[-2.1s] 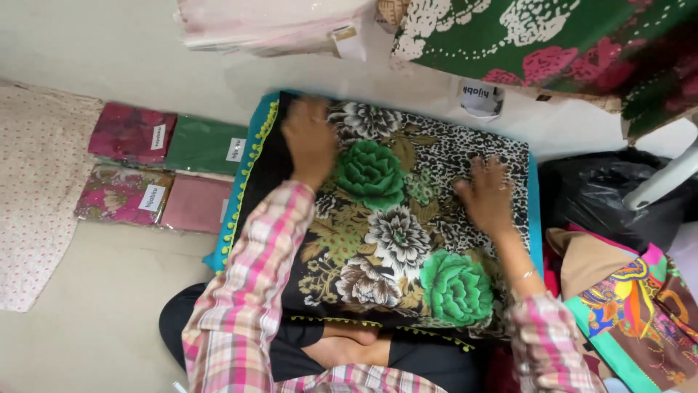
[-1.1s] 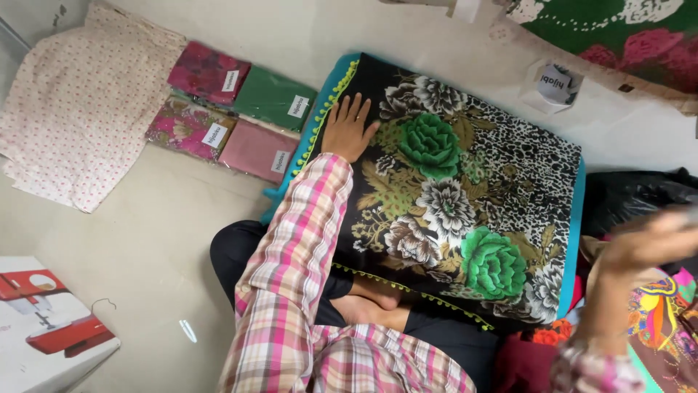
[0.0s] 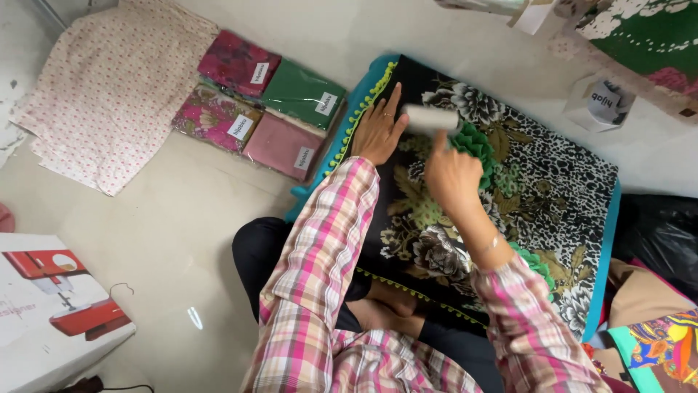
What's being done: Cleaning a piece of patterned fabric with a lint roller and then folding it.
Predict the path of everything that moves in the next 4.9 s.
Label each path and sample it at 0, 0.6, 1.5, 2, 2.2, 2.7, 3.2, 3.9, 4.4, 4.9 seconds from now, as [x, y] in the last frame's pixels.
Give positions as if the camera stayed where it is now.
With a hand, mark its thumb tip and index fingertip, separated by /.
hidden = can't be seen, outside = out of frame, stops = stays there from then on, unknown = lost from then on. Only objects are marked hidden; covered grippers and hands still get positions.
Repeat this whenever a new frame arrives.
white lint roller with grey handle: [433, 124] [478, 121] [507, 188] [565, 216] [551, 267] [579, 171] [387, 129] [435, 203] [424, 85] [429, 142]
left hand: [409, 120]/[398, 86] [413, 136]/[409, 105] [416, 143]/[407, 106] [417, 139]/[407, 105] [413, 136]/[405, 106] [386, 164]/[379, 138] [366, 157]/[361, 123] [389, 174]/[387, 145] stops
right hand: [439, 158]/[444, 132] [473, 152]/[485, 129] [503, 218]/[527, 193] [567, 243]/[586, 229] [557, 300]/[575, 284] [592, 206]/[601, 188] [415, 168]/[409, 143] [442, 250]/[452, 219] [422, 116]/[432, 91] [426, 181]/[434, 154]

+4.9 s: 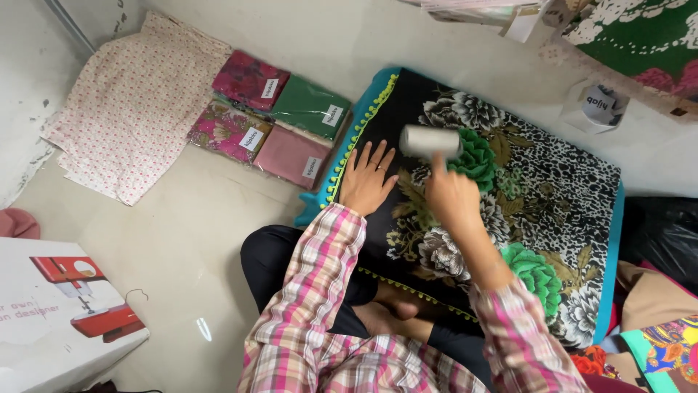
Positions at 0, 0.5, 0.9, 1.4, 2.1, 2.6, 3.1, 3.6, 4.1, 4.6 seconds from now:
white lint roller with grey handle: [433, 148] [494, 126] [491, 193] [595, 162] [607, 205] [446, 199] [461, 228] [527, 272] [469, 229] [383, 196]
left hand: [398, 175]/[394, 149] [397, 178]/[393, 149] [395, 179]/[391, 150] [394, 178]/[390, 150] [394, 179]/[390, 151] [380, 166]/[385, 142] [394, 183]/[389, 155] [386, 233]/[386, 225] [367, 216]/[362, 218] [336, 198]/[331, 188]
right hand: [431, 184]/[438, 158] [488, 153]/[498, 135] [482, 225]/[494, 201] [584, 183]/[596, 174] [590, 236]/[605, 217] [479, 228]/[466, 204] [486, 269]/[477, 243] [557, 316]/[548, 287] [499, 267]/[490, 247] [412, 230]/[399, 210]

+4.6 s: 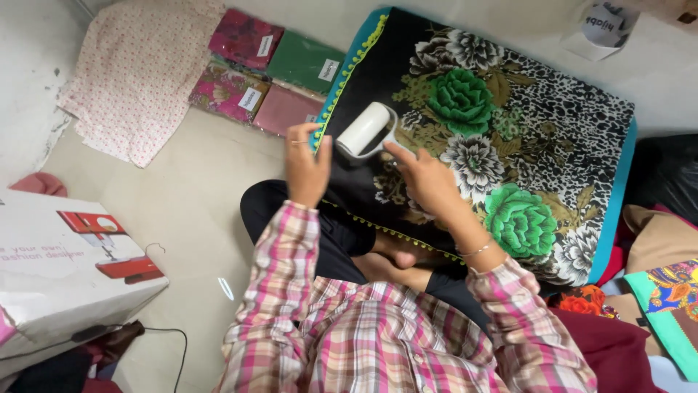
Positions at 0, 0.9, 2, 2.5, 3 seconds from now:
white lint roller with grey handle: [373, 135] [622, 136] hidden hidden hidden
left hand: [325, 138]/[319, 127] [395, 152]/[383, 120] [399, 140]/[387, 117] [390, 56]/[371, 35] [403, 26]/[392, 27]
right hand: [403, 169]/[388, 148] [600, 169]/[618, 150] unknown

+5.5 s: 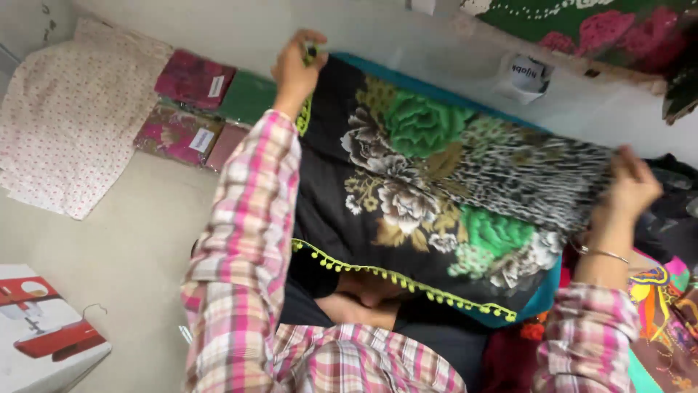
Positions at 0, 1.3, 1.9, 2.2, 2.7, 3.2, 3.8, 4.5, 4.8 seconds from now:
black floral scarf with pom-pom trim: [436, 188] [422, 195] [425, 195] [422, 197] [421, 198] [414, 198] [411, 203] [413, 198] [413, 198]
white lint roller with grey handle: hidden hidden [697, 204] [697, 204] [671, 205] [640, 206] [306, 189] [348, 219] [386, 239]
left hand: [323, 57]/[321, 42] [300, 190]/[275, 170] [311, 195]/[298, 177] [295, 209]/[276, 188] [294, 185]/[273, 169] [288, 184]/[272, 173] [277, 195]/[265, 182] [331, 170]/[336, 153] [346, 190]/[345, 160]
right hand: [612, 158]/[628, 148] [527, 255]/[553, 248] [527, 266]/[550, 257] [529, 282]/[565, 268] unknown

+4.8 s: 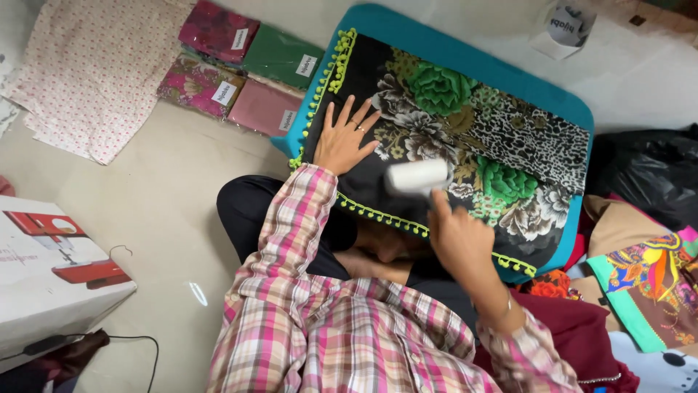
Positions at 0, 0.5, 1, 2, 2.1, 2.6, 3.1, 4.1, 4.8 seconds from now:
white lint roller with grey handle: [422, 182] [477, 204] [528, 234] [464, 169] [428, 155] [409, 160] [380, 164] [515, 237] [559, 206]
left hand: [377, 143]/[379, 112] [378, 148]/[376, 115] [376, 147]/[373, 114] [325, 152]/[304, 142] [325, 148]/[304, 136] [320, 146]/[301, 146] [311, 147]/[300, 146] [406, 161]/[405, 129] [368, 122]/[387, 110]
right hand: [429, 217]/[436, 192] [476, 240]/[484, 222] [528, 265]/[542, 254] [494, 198]/[482, 177] [459, 178]/[444, 161] [443, 187]/[424, 167] [417, 185]/[397, 171] [544, 271]/[534, 240] [559, 245]/[566, 220]

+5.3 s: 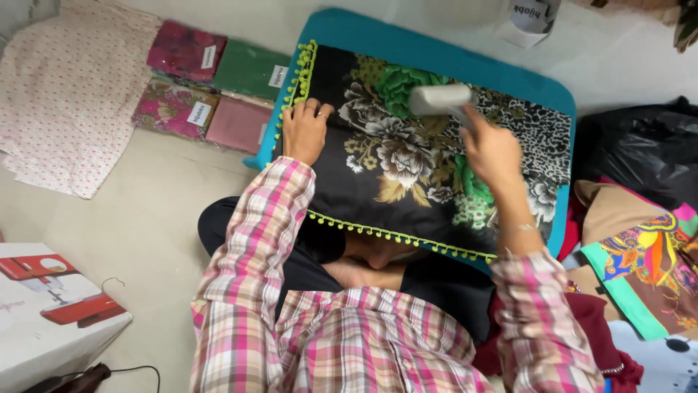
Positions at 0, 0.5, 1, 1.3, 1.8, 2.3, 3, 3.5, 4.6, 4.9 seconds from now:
white lint roller with grey handle: [445, 104] [443, 163] [376, 129] [354, 73] [380, 127] [430, 140] [531, 158] [545, 171] [452, 189] [452, 189]
left hand: [324, 117]/[330, 113] [316, 115]/[321, 113] [317, 118]/[321, 114] [317, 118]/[319, 117] [317, 119]/[316, 116] [315, 120]/[314, 118] [314, 119]/[314, 118] [314, 118]/[314, 114] [322, 96]/[322, 93] [324, 82]/[323, 80]
right hand: [462, 132]/[463, 110] [445, 194]/[450, 168] [379, 159]/[380, 133] [358, 103]/[360, 79] [385, 157]/[385, 130] [429, 171]/[437, 148] [522, 188]/[538, 170] [530, 199]/[549, 181] [548, 179]/[545, 160] [575, 160]/[571, 151]

